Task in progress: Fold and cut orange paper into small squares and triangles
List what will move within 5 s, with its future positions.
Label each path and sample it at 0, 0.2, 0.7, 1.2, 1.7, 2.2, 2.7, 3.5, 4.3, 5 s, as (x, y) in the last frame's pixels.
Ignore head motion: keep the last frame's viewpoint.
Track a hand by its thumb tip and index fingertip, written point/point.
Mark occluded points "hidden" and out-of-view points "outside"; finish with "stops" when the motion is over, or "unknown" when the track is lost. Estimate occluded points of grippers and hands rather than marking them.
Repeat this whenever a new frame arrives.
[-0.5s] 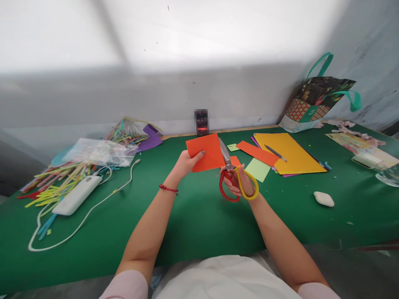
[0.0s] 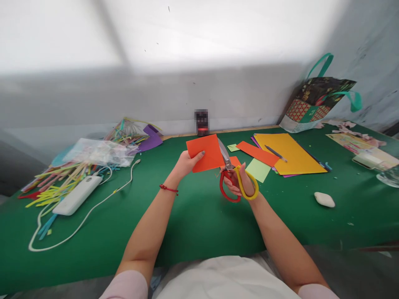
right hand: (243, 162)/(221, 173) (245, 160)/(221, 173) (243, 162)/(222, 175) (242, 162)/(222, 174) (242, 162)/(220, 174) (238, 162)/(221, 174) (237, 162)/(221, 174) (244, 161)/(225, 174) (243, 161)/(229, 180) (244, 160)/(229, 181)

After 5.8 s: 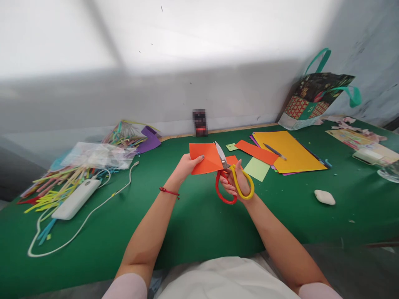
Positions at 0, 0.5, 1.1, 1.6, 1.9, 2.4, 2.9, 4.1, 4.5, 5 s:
orange paper square: (206, 158) (205, 158) (207, 159) (205, 157) (204, 158) (193, 174) (195, 182) (195, 185) (191, 172) (203, 180)
scissors with red and yellow handles: (229, 171) (229, 171) (231, 170) (231, 169) (230, 169) (228, 180) (233, 186) (254, 175) (249, 164) (227, 170)
left hand: (206, 156)/(207, 157) (205, 156)/(206, 156) (206, 157)/(207, 159) (205, 154)/(206, 156) (205, 156)/(206, 157) (192, 173)/(193, 175) (196, 179)/(197, 181) (195, 182)/(195, 184) (192, 170)/(193, 173) (202, 179)/(204, 178)
right hand: (239, 157)/(222, 174) (238, 158)/(224, 176) (241, 156)/(223, 169) (245, 157)/(222, 172) (245, 157)/(222, 176) (240, 165)/(219, 188) (243, 172)/(225, 195) (259, 163)/(247, 179) (239, 165)/(247, 164) (216, 171)/(219, 169)

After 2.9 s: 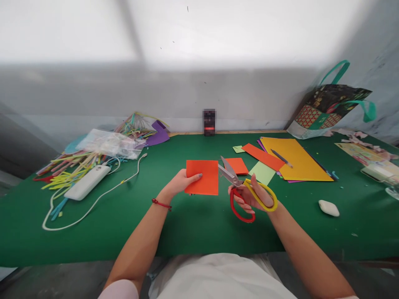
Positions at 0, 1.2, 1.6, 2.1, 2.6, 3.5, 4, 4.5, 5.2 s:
orange paper square: (202, 178) (202, 181) (198, 168) (209, 177) (214, 180) (199, 166) (213, 178) stops
scissors with red and yellow handles: (240, 185) (260, 177) (255, 167) (235, 169) (234, 173) (224, 177) (230, 174) stops
left hand: (204, 175)/(203, 177) (202, 178)/(201, 180) (199, 167)/(199, 170) (209, 175)/(209, 175) (212, 177)/(212, 175) (196, 165)/(196, 165) (206, 177)/(209, 175) (205, 182)/(209, 179) (204, 178)/(208, 175)
right hand: (250, 173)/(230, 193) (267, 167)/(252, 181) (245, 167)/(252, 167) (224, 169)/(226, 168) (221, 176)/(225, 171) (228, 180)/(227, 172) (219, 179)/(216, 178) (219, 180)/(215, 180) (221, 179)/(217, 182)

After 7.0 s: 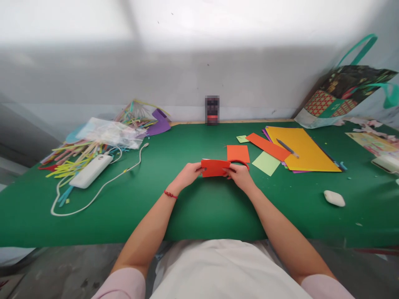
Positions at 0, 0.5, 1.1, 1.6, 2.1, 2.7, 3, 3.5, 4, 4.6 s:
orange paper square: (215, 168) (214, 173) (214, 173) (213, 174) (212, 174) (213, 173) (214, 173) (214, 172) (212, 170) (207, 164)
left hand: (205, 169)/(208, 171) (204, 160)/(207, 165) (208, 161)/(212, 165) (210, 162)/(211, 167) (209, 162)/(209, 168) (211, 164)/(212, 166) (205, 159)/(213, 167) (212, 165)/(213, 169) (211, 164)/(211, 165) (205, 160)/(205, 160)
right hand: (222, 168)/(220, 169) (221, 175)/(219, 176) (220, 175)/(218, 176) (219, 176)/(216, 177) (218, 176)/(216, 177) (220, 171)/(218, 175) (221, 170)/(221, 177) (220, 170)/(218, 175) (224, 164)/(224, 176) (212, 177)/(222, 174)

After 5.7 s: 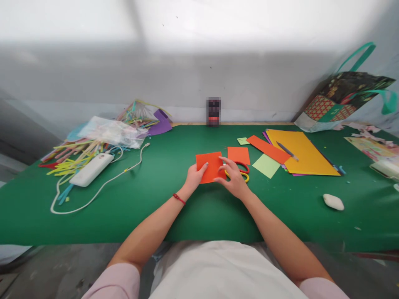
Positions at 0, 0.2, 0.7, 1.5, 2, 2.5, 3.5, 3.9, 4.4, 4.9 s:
orange paper square: (211, 167) (206, 163) (202, 158) (209, 142) (214, 146) stops
scissors with red and yellow handles: (232, 168) (229, 168) (228, 167) (237, 160) (235, 161) stops
left hand: (210, 162)/(208, 163) (205, 159)/(205, 160) (200, 154)/(200, 155) (207, 136)/(208, 138) (213, 140)/(212, 143) (211, 141)/(212, 145) stops
right hand: (218, 174)/(220, 172) (236, 165)/(232, 163) (230, 173)/(230, 169) (233, 160)/(229, 168) (232, 163)/(225, 173) (230, 163)/(226, 173) (229, 165)/(225, 173) (230, 164)/(225, 174) stops

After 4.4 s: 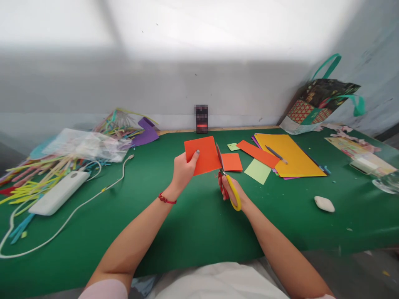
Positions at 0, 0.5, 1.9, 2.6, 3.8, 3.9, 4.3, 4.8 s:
orange paper square: (203, 155) (203, 156) (203, 157) (203, 157) (204, 157) (204, 157) (205, 158) (213, 168)
scissors with red and yellow handles: (225, 175) (225, 176) (225, 175) (225, 175) (225, 176) (225, 176) (233, 171) (243, 171)
left hand: (199, 151)/(200, 157) (199, 151)/(200, 157) (199, 152)/(200, 157) (199, 152)/(200, 159) (199, 152)/(201, 158) (199, 152)/(201, 158) (203, 153)/(204, 156) (212, 162)/(213, 162)
right hand: (221, 175)/(220, 185) (220, 175)/(221, 185) (221, 176)/(217, 183) (220, 175)/(218, 183) (221, 174)/(219, 185) (221, 175)/(219, 185) (222, 173)/(223, 179) (225, 175)/(225, 174)

